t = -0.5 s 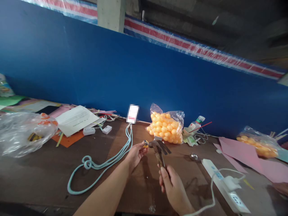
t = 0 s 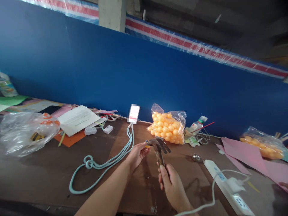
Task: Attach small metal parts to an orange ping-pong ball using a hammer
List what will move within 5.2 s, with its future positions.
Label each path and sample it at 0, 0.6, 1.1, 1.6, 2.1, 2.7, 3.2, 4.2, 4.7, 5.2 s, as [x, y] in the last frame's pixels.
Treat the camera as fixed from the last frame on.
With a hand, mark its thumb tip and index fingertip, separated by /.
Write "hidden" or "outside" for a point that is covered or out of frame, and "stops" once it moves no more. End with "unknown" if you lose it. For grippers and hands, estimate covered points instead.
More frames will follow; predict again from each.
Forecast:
claw hammer with wooden handle: [159, 156] [161, 157] [160, 157] [159, 161] [182, 164] [186, 167] stops
right hand: [162, 167]/[161, 175] [163, 168]/[161, 174] [163, 170]/[162, 177] [162, 171]/[161, 178] [185, 173]/[187, 171] [190, 173]/[192, 171] [154, 140]/[152, 140] [148, 144]/[146, 141] stops

